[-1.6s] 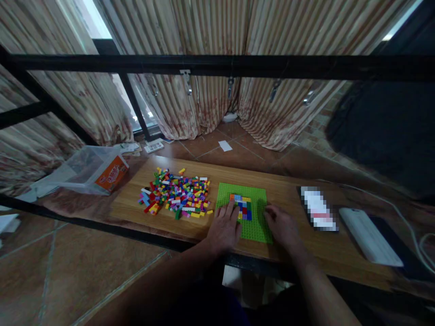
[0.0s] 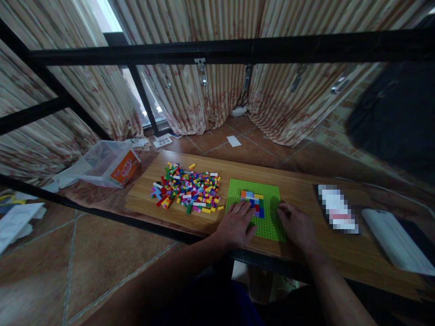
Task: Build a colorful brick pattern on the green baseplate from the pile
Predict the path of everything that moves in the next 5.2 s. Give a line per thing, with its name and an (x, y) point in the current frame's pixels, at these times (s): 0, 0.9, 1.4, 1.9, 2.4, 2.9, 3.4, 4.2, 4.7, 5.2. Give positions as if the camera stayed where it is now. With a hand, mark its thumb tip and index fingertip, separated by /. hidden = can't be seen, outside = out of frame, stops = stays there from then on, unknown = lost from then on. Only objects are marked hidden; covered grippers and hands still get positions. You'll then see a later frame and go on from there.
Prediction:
dark green brick: (190, 208) (190, 208) (187, 209) (185, 210) (229, 224) (244, 221) (262, 195) (257, 194) stops
left hand: (257, 229)/(257, 211) (246, 229)/(252, 217) (191, 212)/(192, 206) (188, 213)/(189, 205) (226, 227)/(231, 220) (241, 223)/(243, 221) (242, 197)/(246, 191) (252, 192)/(254, 186) (250, 191)/(257, 187) (253, 189)/(258, 187)
right hand: (279, 210)/(277, 207) (281, 212)/(278, 208) (280, 212)/(278, 208) (280, 212)/(278, 208) (274, 209)/(270, 208) (248, 226)/(242, 223) (268, 198)/(265, 196) (259, 196)/(257, 194) (258, 195)/(254, 193) (273, 189)/(267, 188)

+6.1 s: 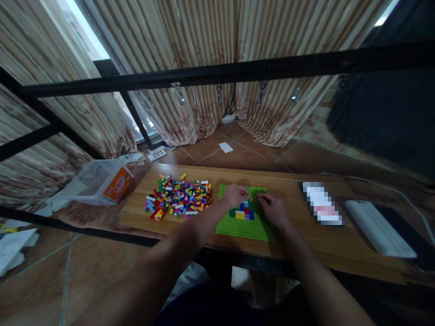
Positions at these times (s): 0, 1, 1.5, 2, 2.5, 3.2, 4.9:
left hand: (247, 197)/(248, 196) (232, 216)/(232, 205) (158, 224)/(156, 215) (173, 216)/(172, 215) (174, 205)/(177, 206) (174, 206)/(180, 209) (173, 191)/(171, 198)
right hand: (260, 197)/(255, 196) (260, 203)/(259, 202) stops

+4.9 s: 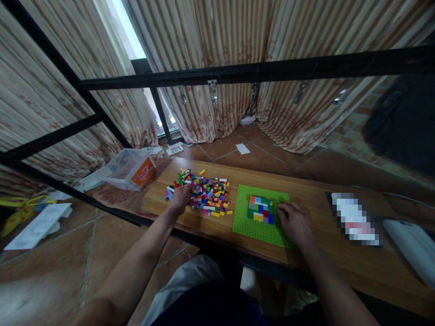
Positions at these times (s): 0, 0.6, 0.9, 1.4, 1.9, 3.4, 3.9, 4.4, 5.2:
left hand: (194, 185)/(192, 191) (198, 192)/(192, 193) (199, 188)/(197, 189) (194, 188)/(194, 189) (195, 183)/(193, 188) (192, 191)/(197, 185) (195, 187)/(195, 181) (180, 189)/(179, 182) (169, 190)/(170, 187)

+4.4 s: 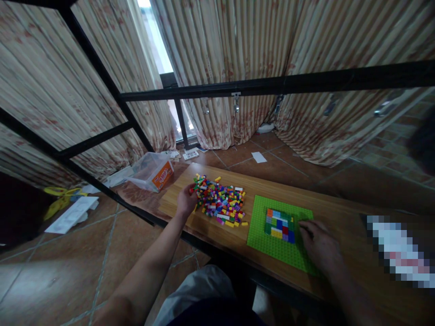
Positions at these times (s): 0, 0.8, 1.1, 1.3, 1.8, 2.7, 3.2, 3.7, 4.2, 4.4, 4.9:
light blue brick with pink piece: hidden hidden hidden (188, 198) (185, 199) (221, 216) (255, 242) (263, 238) (263, 241) (264, 243) (261, 244)
long light blue brick: hidden hidden hidden (191, 201) (192, 201) (220, 228) (248, 257) (253, 250) (250, 253) (250, 254) (248, 256)
left hand: (195, 194)/(195, 186) (185, 194)/(186, 190) (185, 204)/(182, 194) (183, 206)/(183, 195) (186, 202)/(187, 198) (223, 216)/(224, 213) (259, 242)/(256, 239) (261, 236)/(256, 247) (262, 237)/(258, 249) (263, 238)/(258, 250) (260, 239)/(257, 251)
right hand: (302, 228)/(298, 226) (302, 229)/(299, 226) (301, 230)/(298, 225) (301, 229)/(298, 226) (302, 229)/(299, 226) (289, 228)/(285, 227) (248, 253)/(242, 261) (256, 248)/(251, 259) (257, 250)/(255, 264) (256, 252)/(254, 265) (265, 250)/(257, 241)

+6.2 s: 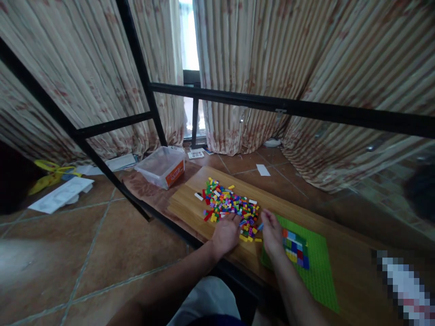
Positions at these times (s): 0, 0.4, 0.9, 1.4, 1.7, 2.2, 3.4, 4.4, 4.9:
small cluster of yellow, pink and green bricks: hidden hidden (209, 181) (211, 184) (211, 184) (221, 186) (235, 235) (235, 239) (235, 243)
left hand: (240, 228)/(241, 222) (222, 212)/(225, 208) (206, 183)/(216, 177) (209, 189)/(220, 184) (210, 190)/(219, 184) (223, 193)/(226, 187) (237, 231)/(235, 236) (240, 242)/(237, 242) (242, 246)/(238, 244)
right hand: (261, 213)/(260, 211) (262, 213)/(259, 212) (276, 222)/(273, 223) (277, 234)/(275, 234) (281, 235)/(278, 234) (272, 226)/(268, 225) (243, 229)/(240, 232) (240, 242)/(237, 250) (241, 239)/(238, 250)

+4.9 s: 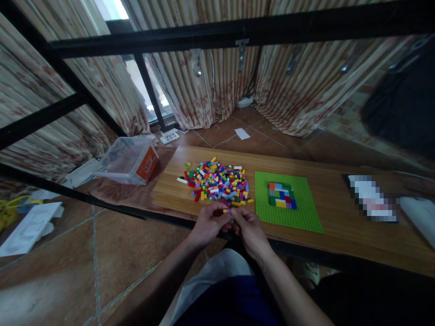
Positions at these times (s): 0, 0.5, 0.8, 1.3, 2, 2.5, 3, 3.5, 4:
small cluster of yellow, pink and green bricks: (228, 214) (230, 215) (232, 216) (228, 217) (217, 186) (215, 184) (218, 189) (213, 178) hidden
left hand: (234, 215)/(231, 213) (236, 217)/(233, 215) (235, 217)/(233, 215) (231, 216)/(230, 214) (221, 185)/(217, 184) (220, 186)/(215, 183) (222, 190)/(219, 189) (212, 183)/(217, 178) (211, 171)/(215, 165)
right hand: (232, 209)/(232, 219) (235, 208)/(233, 218) (237, 210)/(234, 216) (231, 210)/(231, 217) (237, 177)/(236, 179) (229, 165)/(226, 168) (220, 191)/(221, 194) (227, 181)/(226, 180) (223, 168)/(222, 169)

